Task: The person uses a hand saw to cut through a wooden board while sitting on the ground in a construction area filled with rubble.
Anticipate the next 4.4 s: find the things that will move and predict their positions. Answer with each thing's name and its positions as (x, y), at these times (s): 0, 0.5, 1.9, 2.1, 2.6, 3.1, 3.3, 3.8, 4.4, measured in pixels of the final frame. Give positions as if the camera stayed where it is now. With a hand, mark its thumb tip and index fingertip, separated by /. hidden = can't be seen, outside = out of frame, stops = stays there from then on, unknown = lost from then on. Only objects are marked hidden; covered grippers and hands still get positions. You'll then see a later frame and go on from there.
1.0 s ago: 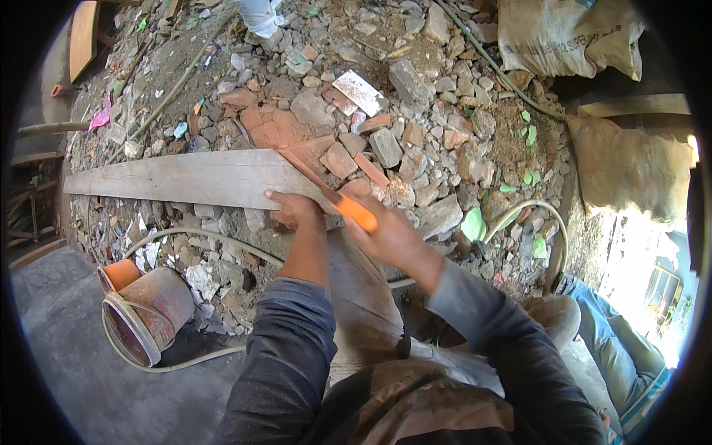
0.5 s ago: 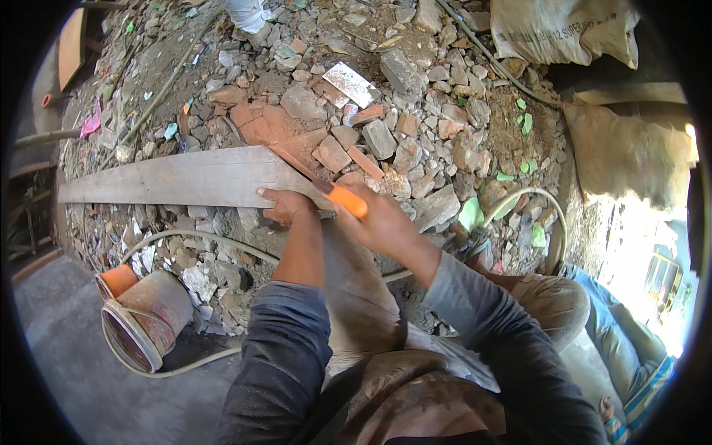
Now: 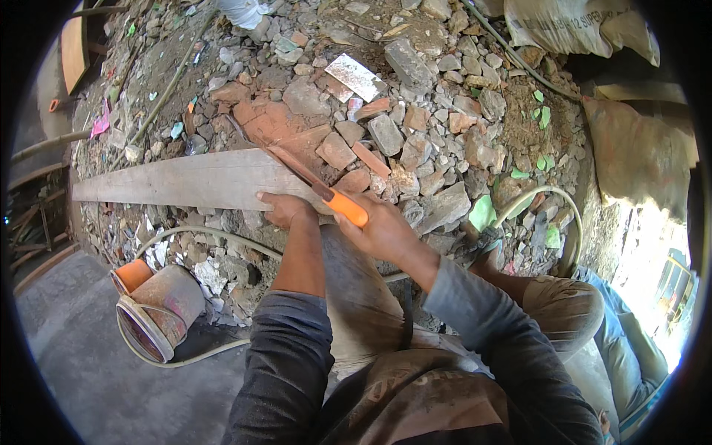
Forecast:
hand saw with orange handle: (323, 191) (382, 219) (437, 246) (404, 270) (409, 249) (521, 198) (511, 192) (531, 242) (517, 229)
long wooden board: (198, 181) (206, 177) (200, 170) (191, 176) (198, 183) (170, 183) stops
left hand: (257, 192)/(272, 213) (256, 192)/(276, 209) (244, 204)/(270, 197) (251, 192)/(269, 188) (255, 200)/(274, 208) (350, 192)/(330, 176) (359, 206)/(352, 197) (401, 271)/(393, 235) (330, 203)/(276, 173)
right hand: (351, 233)/(352, 199) (411, 264)/(411, 230) (455, 294)/(460, 264) (430, 315)/(430, 279) (451, 295)/(451, 264) (544, 254)/(542, 231) (544, 230)/(537, 225) (557, 233)/(548, 225) (513, 250)/(516, 200)

